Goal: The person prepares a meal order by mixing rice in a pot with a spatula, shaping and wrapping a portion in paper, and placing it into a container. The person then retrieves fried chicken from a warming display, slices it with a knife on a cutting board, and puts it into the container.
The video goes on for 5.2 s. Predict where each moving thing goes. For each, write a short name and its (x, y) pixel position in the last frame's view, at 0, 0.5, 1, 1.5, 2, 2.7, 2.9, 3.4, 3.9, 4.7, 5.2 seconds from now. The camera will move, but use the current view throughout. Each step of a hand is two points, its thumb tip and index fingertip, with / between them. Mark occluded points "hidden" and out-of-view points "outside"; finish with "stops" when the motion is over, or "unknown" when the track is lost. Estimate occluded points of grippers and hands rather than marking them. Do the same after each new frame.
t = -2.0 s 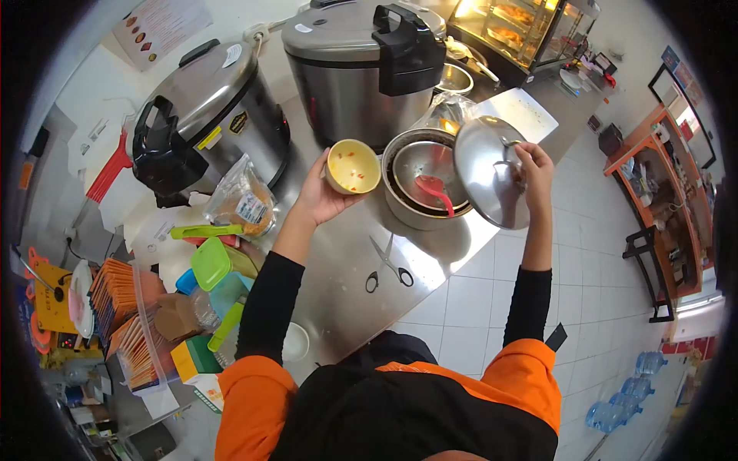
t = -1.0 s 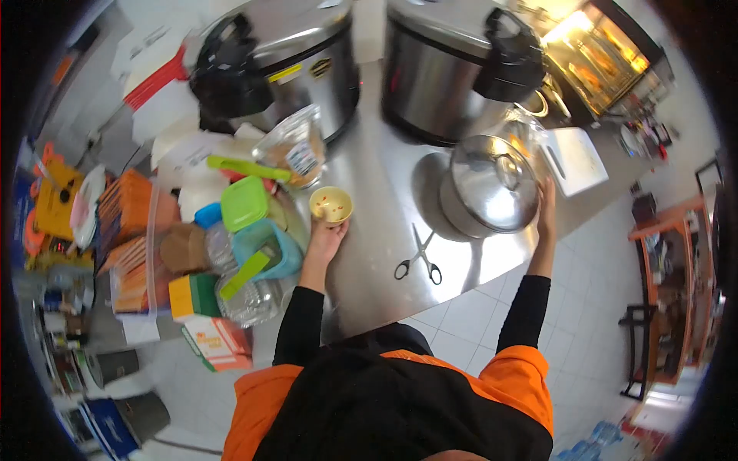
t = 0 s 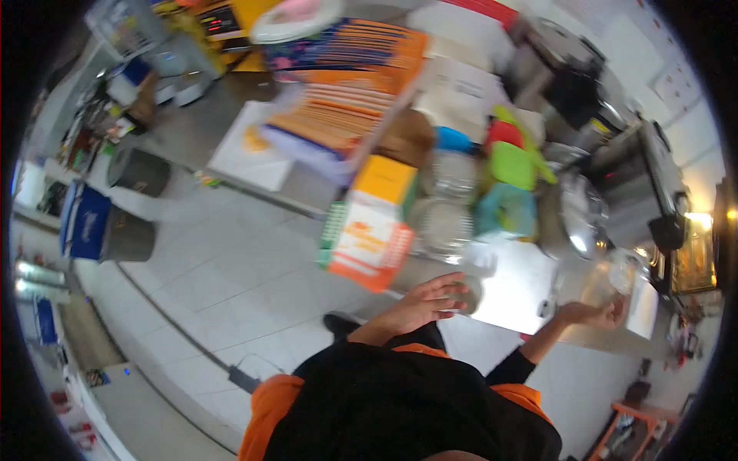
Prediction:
small white bowl: (466, 294) (466, 294) (489, 272) (479, 287) hidden hidden hidden hidden hidden hidden hidden
round rice portion: (255, 138) (255, 138) (255, 138) (255, 138) (255, 138) (250, 135) (238, 137) (237, 128) stops
white wrapping paper sheet: (254, 148) (254, 148) (254, 148) (254, 148) (258, 141) (253, 140) (243, 141) (248, 137) (250, 135) (253, 141) (247, 129)
left hand: (450, 298)/(459, 275) (311, 236)/(322, 221) (225, 174)/(225, 167) (222, 164)/(223, 153) (217, 165)/(221, 159) (213, 154)/(215, 152) (204, 151)/(206, 149) (231, 125)/(231, 127) (251, 117)/(254, 114) (255, 113)/(257, 111) (237, 113)/(242, 111)
right hand: (585, 273)/(601, 270) (443, 283)/(477, 284) (472, 274)/(502, 280) (469, 280)/(491, 278) (249, 184)/(249, 168) (239, 177)/(241, 170) (229, 182)/(231, 173) (257, 148)/(262, 141) (228, 161)/(234, 146) unknown

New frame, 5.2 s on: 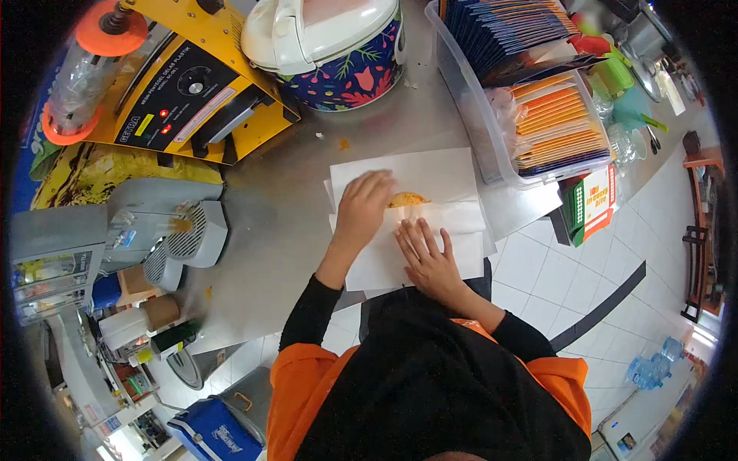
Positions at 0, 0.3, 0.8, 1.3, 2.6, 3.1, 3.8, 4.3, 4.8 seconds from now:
round rice portion: (406, 207) (406, 207) (406, 207) (406, 207) (405, 220) (404, 218) (442, 195) (653, 257) (666, 233)
white wrapping paper sheet: (408, 199) (409, 199) (414, 202) (410, 214) (406, 219) (405, 218) (440, 195) (654, 258) (667, 233)
left hand: (391, 193)/(394, 183) (398, 167)/(393, 158) (397, 190)/(403, 177) (396, 233)/(399, 225) (376, 215)/(370, 204) (387, 237)/(378, 213) (401, 188)/(435, 172) (645, 267)/(643, 238) (466, 198)/(446, 188)

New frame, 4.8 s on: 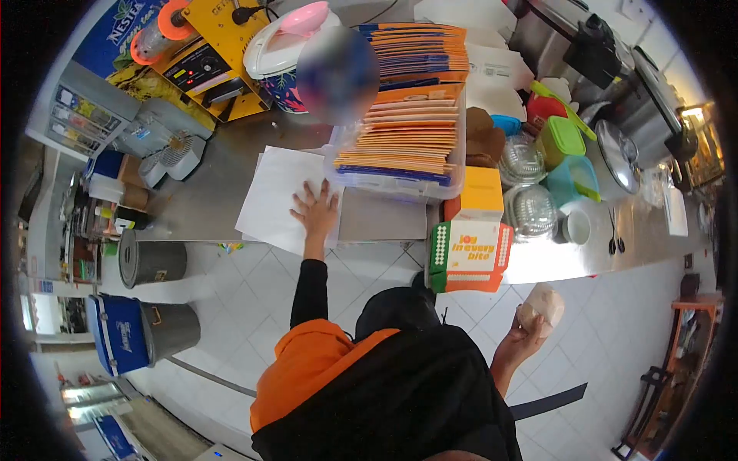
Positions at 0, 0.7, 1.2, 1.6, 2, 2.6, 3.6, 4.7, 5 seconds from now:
round rice portion: (541, 309) (565, 239) (580, 238) (618, 253) (600, 226) stops
white wrapping paper sheet: (541, 309) (565, 239) (580, 238) (618, 253) (600, 226) stops
stack of white paper sheets: (288, 199) (288, 195) (293, 196) (297, 212) stops
clear plastic bin of paper bags: (404, 113) (403, 108) (402, 105) (420, 97) stops
cardboard takeaway box: (496, 86) (496, 86) (496, 86) (496, 86) (496, 86) (488, 91) (499, 80) (554, 3) (639, 83)
left hand: (332, 196)/(322, 184) (331, 176)/(334, 153) (312, 160)/(315, 145) (333, 208)/(315, 199) (557, 180)/(553, 169) (519, 82)/(507, 87) (508, 49)/(507, 47) outside unknown
right hand: (544, 318)/(549, 308) (569, 247)/(571, 240) (586, 247)/(586, 243) (622, 257)/(616, 251) (604, 226)/(606, 224) (641, 167)/(639, 166) (519, 59)/(516, 58) (602, 40)/(592, 32) (683, 105)/(667, 88)

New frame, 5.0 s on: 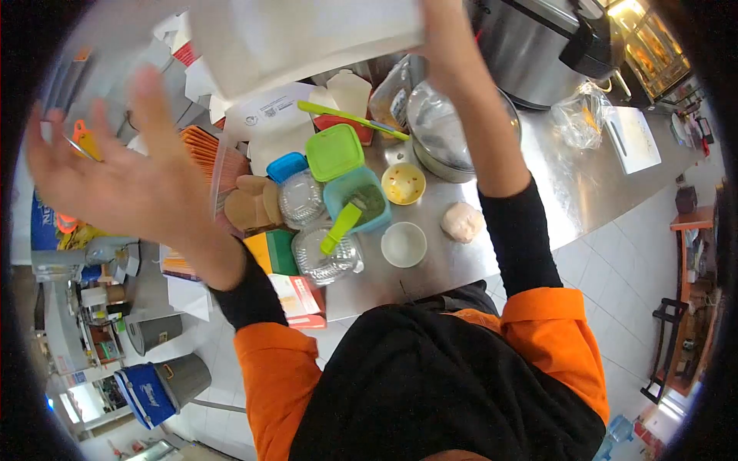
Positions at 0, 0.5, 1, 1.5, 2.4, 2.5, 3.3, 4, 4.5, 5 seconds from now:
round rice portion: (462, 222) (461, 221) (545, 207) (613, 164) (657, 130) stops
white wrapping paper sheet: (462, 222) (461, 221) (545, 207) (613, 164) (657, 130) stops
cardboard takeaway box: (306, 40) (655, 202) (638, 198) (661, 160) (665, 118) stops
left hand: (159, 80)/(103, 102) (493, 248)/(482, 209) (594, 216)/(581, 188) (667, 167)/(669, 158) (673, 105)/(672, 103) (681, 121)/(680, 118) (691, 140)/(692, 138) (690, 131)/(691, 126) unknown
right hand: outside (664, 250)/(657, 231) (657, 220)/(644, 214) (677, 178)/(666, 176) (678, 125)/(677, 123) (681, 135)/(680, 132) (693, 125)/(684, 117) (694, 113)/(693, 113) (693, 131)/(694, 138) unknown

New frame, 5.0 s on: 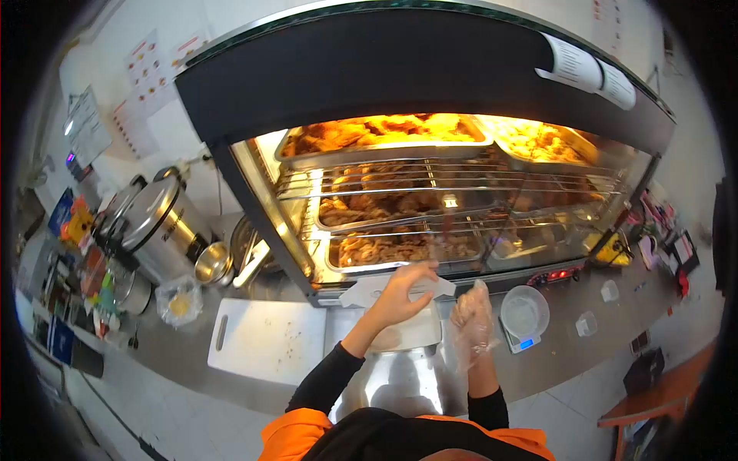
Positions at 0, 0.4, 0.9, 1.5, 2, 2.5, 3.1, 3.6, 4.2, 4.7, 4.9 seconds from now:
large white-handled knife: (254, 262) (254, 262) (254, 262) (254, 262) (254, 262) (254, 262) (254, 262) (254, 262) (263, 245) (232, 276) (256, 340)
piece of fried chicken: hidden hidden hidden hidden hidden hidden hidden (342, 182) (281, 346) stops
sliding glass warmer door: (507, 207) (532, 182) (532, 182) (532, 182) (532, 182) (532, 182) (532, 182) (532, 182) (532, 182) (497, 190) (503, 208)
left hand: (430, 295)/(431, 284) (335, 366)/(336, 362) (281, 392)/(279, 388) (285, 371)/(288, 368) (289, 370)/(293, 367) (283, 369)/(286, 366) (286, 375)/(289, 372) (245, 308)/(243, 298) (256, 265)/(250, 257) (230, 302)/(230, 299) (238, 360)/(239, 357)
right hand: (479, 289)/(472, 309) (396, 108)/(398, 97) (405, 92)/(406, 87) (342, 101)/(342, 95) unknown

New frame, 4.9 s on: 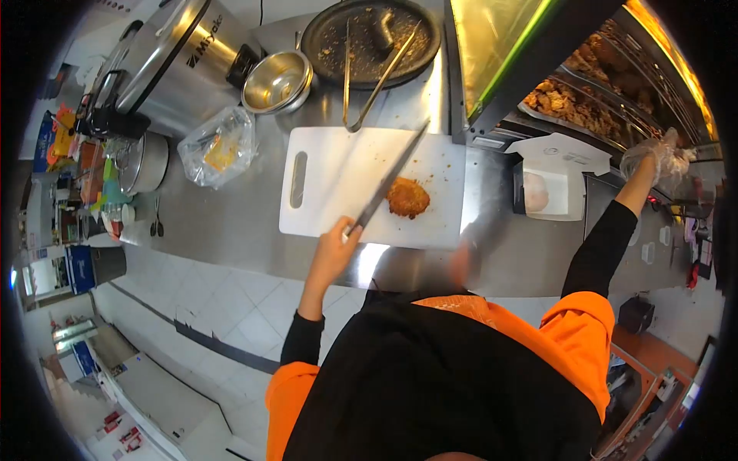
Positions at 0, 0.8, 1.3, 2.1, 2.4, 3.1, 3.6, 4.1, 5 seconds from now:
large white-handled knife: (381, 194) (386, 194) (387, 194) (378, 206) (378, 197) (387, 210) (393, 217) (392, 216) (353, 225)
sliding glass warmer door: (686, 156) (685, 124) (638, 102) (590, 97) stops
left hand: (355, 231)/(353, 223) (370, 237)/(365, 235) (371, 236)/(365, 236) (372, 230)/(368, 230) (365, 224)/(360, 225) (373, 235)/(369, 234) (378, 242)/(374, 237) (379, 236)/(373, 232) (355, 258)/(353, 273)
right hand: (674, 128)/(674, 135) (643, 121)/(649, 130) (562, 91)/(566, 83) (383, 156)/(374, 129) (382, 147)/(380, 119) (396, 158)/(398, 125) (407, 159)/(411, 127) (409, 154)/(412, 121) (438, 229)/(406, 198)

